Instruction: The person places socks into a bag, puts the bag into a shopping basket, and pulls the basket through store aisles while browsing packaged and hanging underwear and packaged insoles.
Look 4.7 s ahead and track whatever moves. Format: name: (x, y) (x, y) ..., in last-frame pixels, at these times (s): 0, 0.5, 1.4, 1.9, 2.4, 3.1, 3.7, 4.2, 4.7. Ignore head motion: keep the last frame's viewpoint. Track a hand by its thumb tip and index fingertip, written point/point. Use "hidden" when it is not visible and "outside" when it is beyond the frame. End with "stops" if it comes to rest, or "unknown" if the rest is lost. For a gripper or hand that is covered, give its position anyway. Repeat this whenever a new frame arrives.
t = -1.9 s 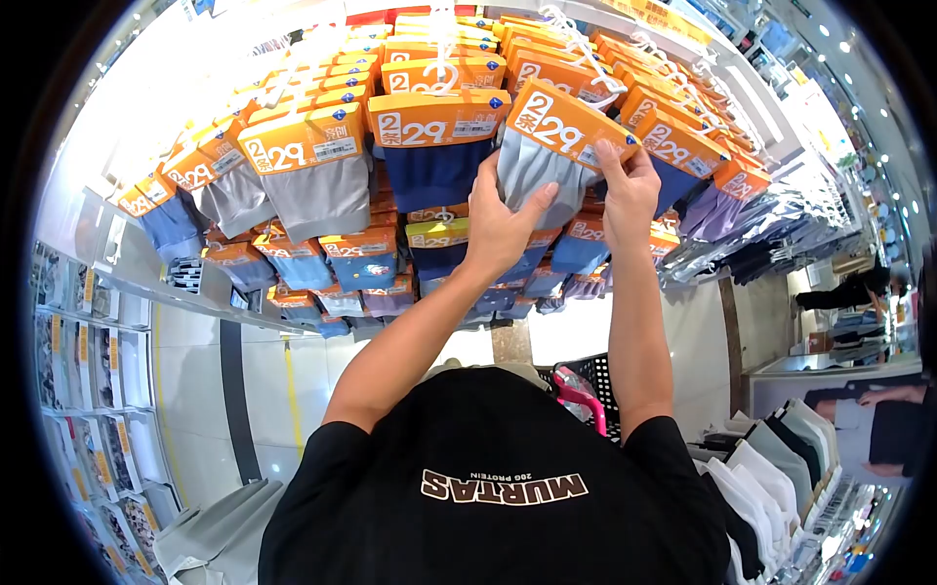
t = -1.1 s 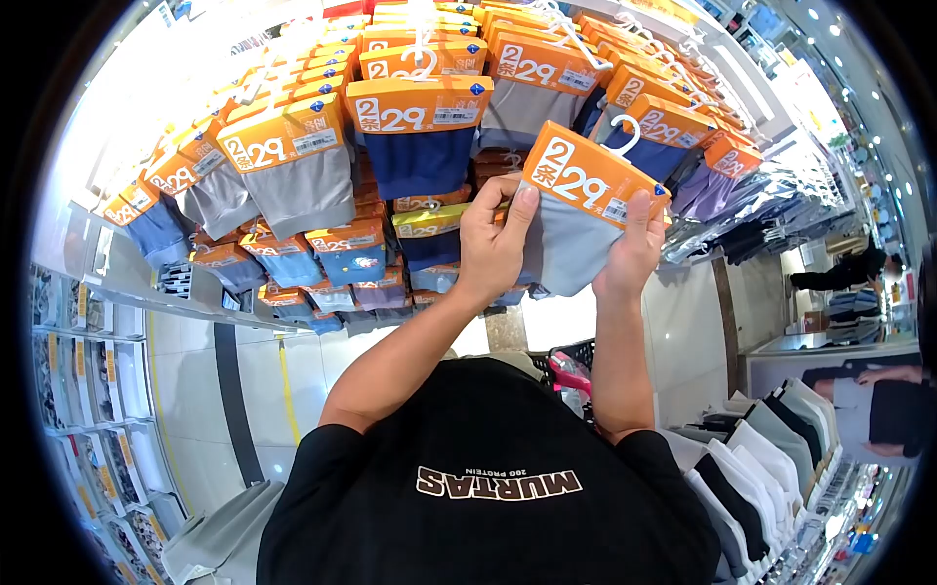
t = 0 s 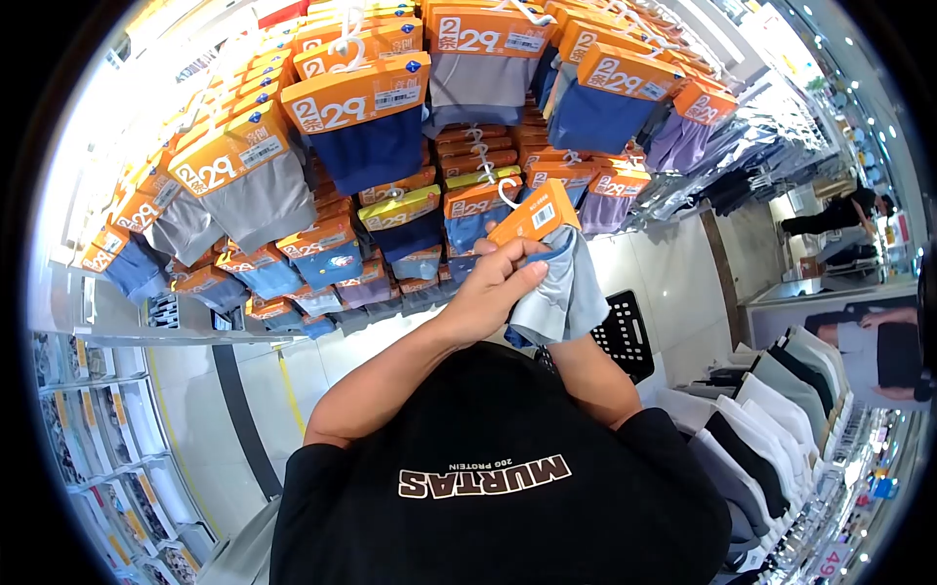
light gray underwear pack with orange header: (553, 263) (551, 263) (516, 88) (498, 89) stops
dark blue underwear pack with orange header: (615, 99) (615, 99) (615, 99) (615, 99) (613, 100) (633, 207) (609, 251) (606, 262) (616, 267)
left hand: (542, 265)/(553, 260) (538, 268)/(544, 260) (463, 129)/(461, 120) (458, 147)/(453, 143) (503, 220)/(501, 219) (604, 227)/(591, 206) (630, 244)/(612, 242) (603, 253)/(596, 246) (625, 264)/(606, 247)
right hand: (550, 234)/(509, 228) (535, 244)/(501, 236) (546, 41)/(571, 34) (562, 98)/(601, 73) (640, 82)/(664, 79) (654, 177)/(645, 163) (588, 229)/(567, 236) (590, 250)/(565, 248) (595, 249)/(577, 244)

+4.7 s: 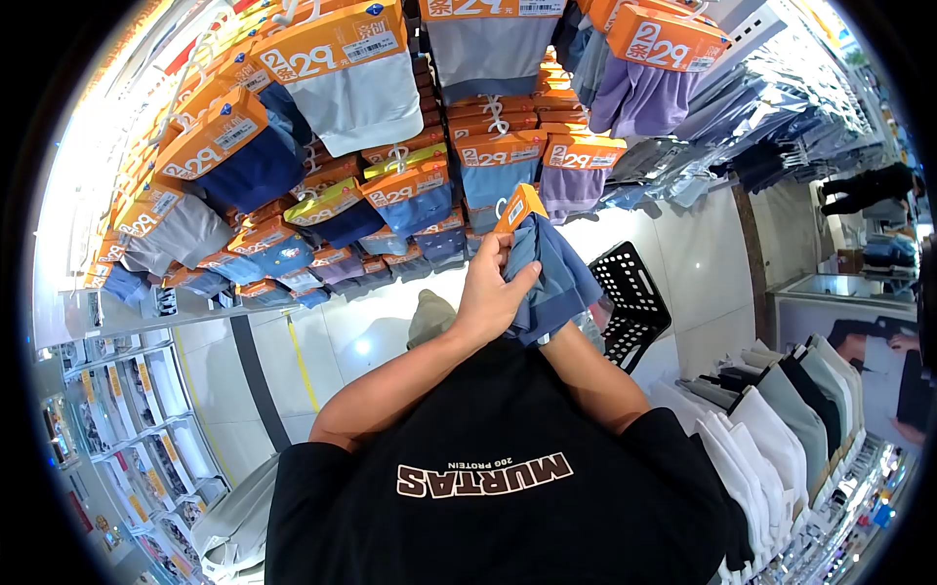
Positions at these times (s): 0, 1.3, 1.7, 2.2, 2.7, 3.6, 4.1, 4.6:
dark blue underwear pack with orange header: (545, 266) (498, 46) stops
light blue underwear pack with orange header: (498, 167) (498, 167) (488, 169) (521, 219) (526, 263) (515, 217) (496, 183) (496, 170)
left hand: (543, 266)/(525, 243) (447, 143)/(446, 138) (475, 243)/(479, 242) (473, 240)/(466, 221) (540, 281)/(533, 253) (474, 237)/(483, 232) (464, 200)/(461, 198) (460, 196)/(456, 195)
right hand: (526, 241)/(507, 233) (521, 131)/(577, 88) (508, 165)/(530, 129) (550, 202)/(554, 188) (535, 230)/(518, 236) (546, 193)/(563, 172) (511, 161)/(540, 137) (590, 155)/(630, 140)

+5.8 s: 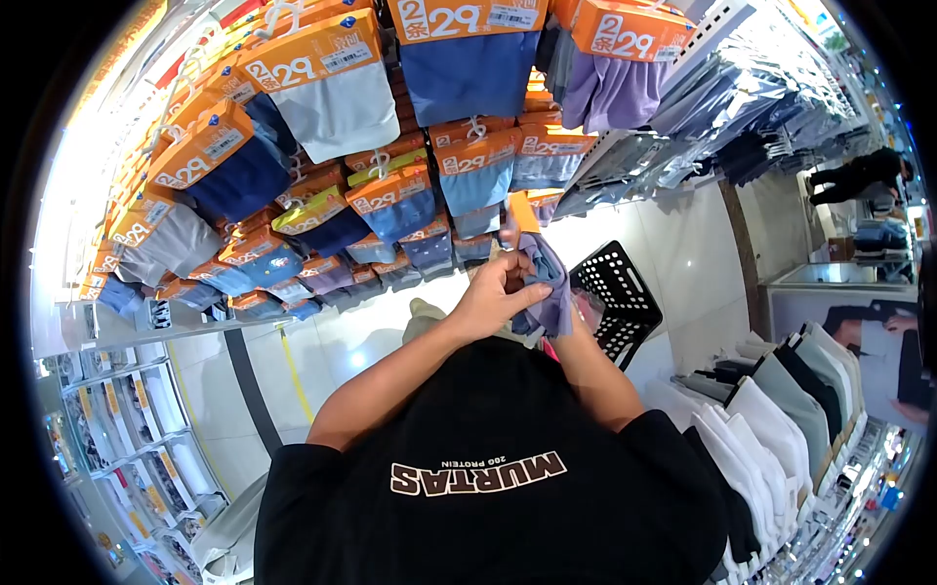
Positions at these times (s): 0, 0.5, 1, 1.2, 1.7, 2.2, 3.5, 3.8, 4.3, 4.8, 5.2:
purple underwear pack with orange header: (540, 266) (531, 273) (537, 275) (538, 266) (572, 168) (551, 173) stops
black shopping basket with pink handle: (609, 304) (609, 304) (609, 304) (609, 304) (609, 304) (609, 304) (618, 298) (646, 297) (723, 286) (752, 264) (756, 241)
left hand: (546, 288)/(536, 278) (530, 285)/(528, 282) (531, 287)/(531, 290) (516, 274)/(519, 279) (495, 290)/(498, 294) (491, 297)/(493, 300) (551, 364)/(556, 356) (535, 350)/(535, 345) (613, 307)/(608, 304) (668, 219)/(664, 219) (729, 117)/(715, 92)
right hand: (541, 234)/(507, 238) (507, 264)/(500, 239) (522, 256)/(501, 237) (543, 224)/(516, 225) (592, 150)/(599, 146) (576, 163)/(601, 162) (564, 345)/(582, 358) (595, 323)/(613, 339) (682, 266)/(691, 279) (730, 246)/(737, 256) (750, 238)/(755, 247)

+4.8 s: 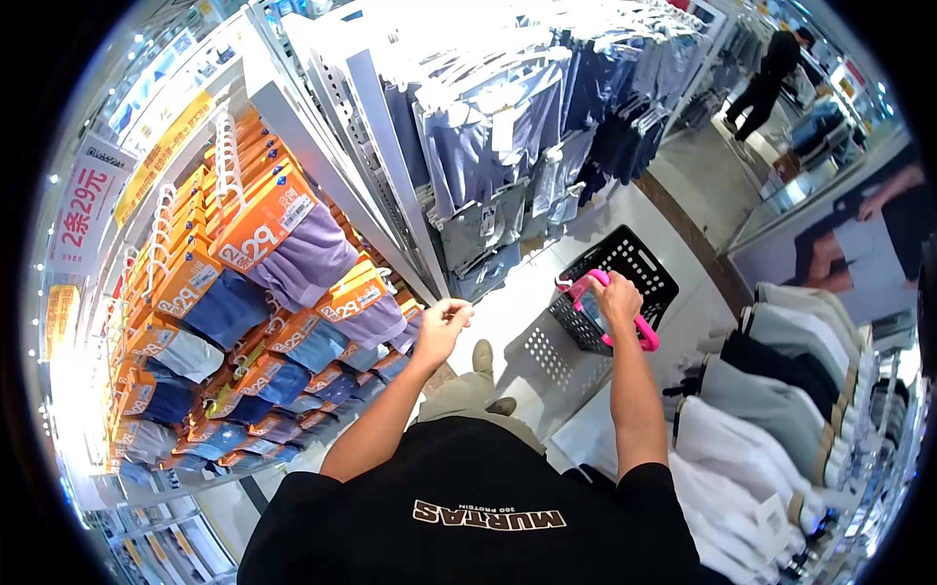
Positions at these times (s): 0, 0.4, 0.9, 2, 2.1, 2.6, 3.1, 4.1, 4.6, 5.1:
black shopping basket with pink handle: (615, 290) (620, 254) (592, 194) stops
gray-blue underwear on white hangers: (490, 146) (490, 146) (503, 155) (554, 211) (556, 196) (545, 167) (547, 184) (601, 186) (628, 210) (633, 203)
left hand: (467, 309)/(469, 308) (454, 173)/(428, 158) (437, 138)/(441, 141) (524, 187)/(507, 158) (465, 165)/(445, 147) (449, 119)/(411, 109) (450, 115)/(424, 108) (558, 165)/(557, 144) (619, 226)/(617, 207) (611, 234)/(609, 209)
right hand: (591, 279)/(609, 282) (617, 253)/(634, 256) (516, 61)/(527, 37) (569, 68)/(575, 87) (563, 74)/(576, 88) (557, 79)/(566, 86) (564, 86)/(573, 98) (618, 84)/(607, 89) (654, 114)/(641, 117) (650, 104)/(642, 106)

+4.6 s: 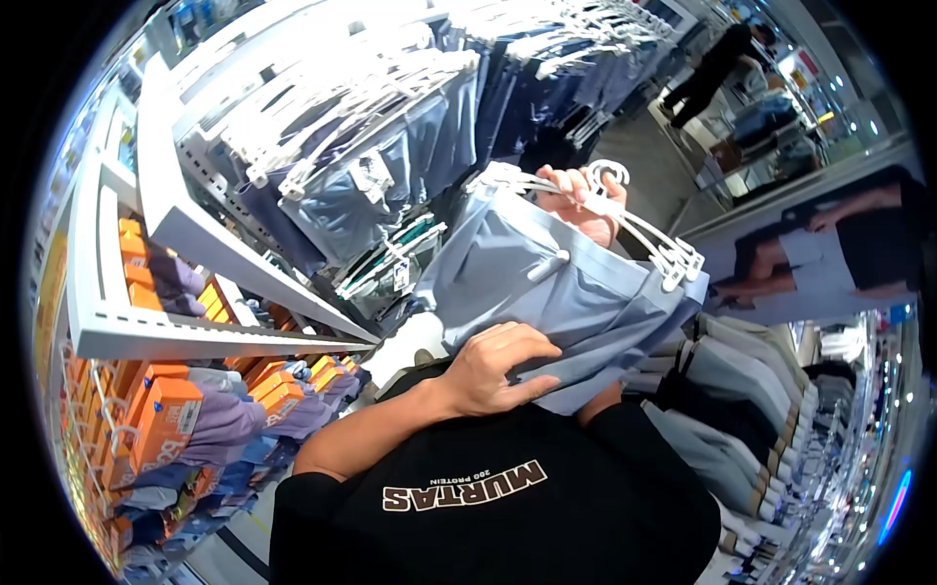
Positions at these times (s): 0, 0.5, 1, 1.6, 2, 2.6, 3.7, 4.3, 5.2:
black shopping basket with pink handle: (522, 321) (522, 321) (522, 321) (522, 321) (522, 321) (569, 271) (688, 165) stops
gray-blue underwear on white hangers: (564, 292) (567, 290) (470, 245) (378, 209) stops
left hand: (554, 382)/(553, 353) (543, 385)/(543, 343) (459, 294)/(427, 240) (325, 209)/(329, 195) (317, 209)/(319, 202) (384, 281)/(369, 279) (519, 140)/(501, 123) (543, 71)/(519, 57) (526, 69)/(508, 55)
right hand: (612, 187)/(595, 194) (611, 181)/(599, 179) (543, 129)/(545, 112) (395, 88)/(382, 56) (424, 104)/(423, 69) (558, 294)/(566, 289) (606, 182)/(608, 176) (599, 50)/(601, 53) (595, 46)/(598, 46)

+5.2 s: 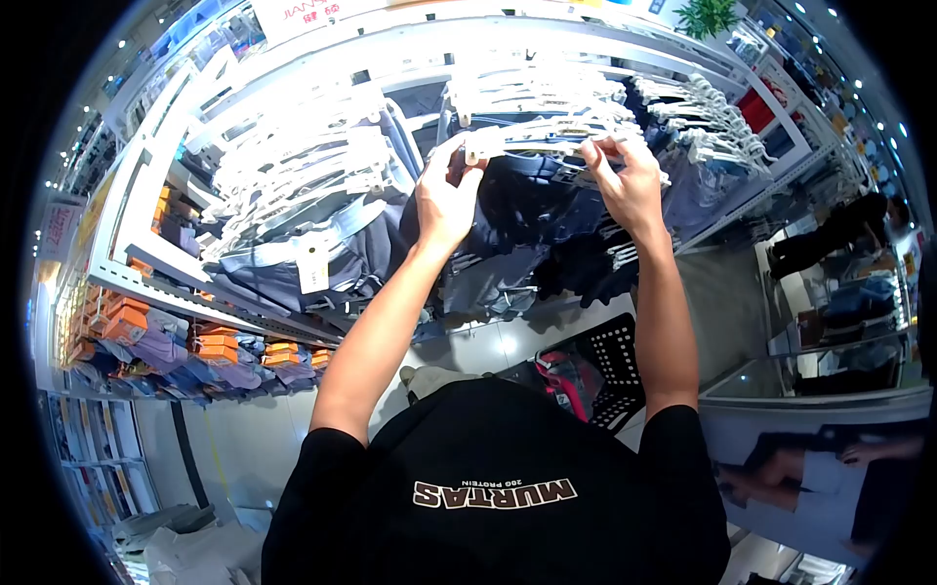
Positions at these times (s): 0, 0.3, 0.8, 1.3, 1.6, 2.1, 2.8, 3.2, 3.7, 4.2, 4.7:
patterned gray underwear on white hanger: (564, 168) (586, 196) (687, 165) (667, 184) stops
navy underwear on white hangers: (539, 193) (523, 183) (551, 199) (542, 199) (551, 201) (574, 246) (577, 341) (562, 335) (568, 298) (559, 277) (578, 193)
left hand: (483, 164)/(468, 142) (507, 159)/(489, 136) (502, 161)/(501, 153) (504, 169)/(503, 161) (504, 170)/(505, 160) (541, 224)/(534, 205) (558, 341)/(569, 331) (526, 320)/(533, 317) (484, 277)/(496, 276) (538, 299)/(535, 271) (540, 171)/(535, 157)
right hand: (584, 148)/(597, 148) (642, 158)/(646, 167) (689, 124)/(694, 129) (584, 118)/(576, 105) (631, 118)/(632, 99) (633, 207)/(631, 187) (631, 290)/(609, 299) (658, 290)/(629, 299) (685, 287)/(660, 298) (599, 204)/(606, 202) (620, 111)/(610, 89)

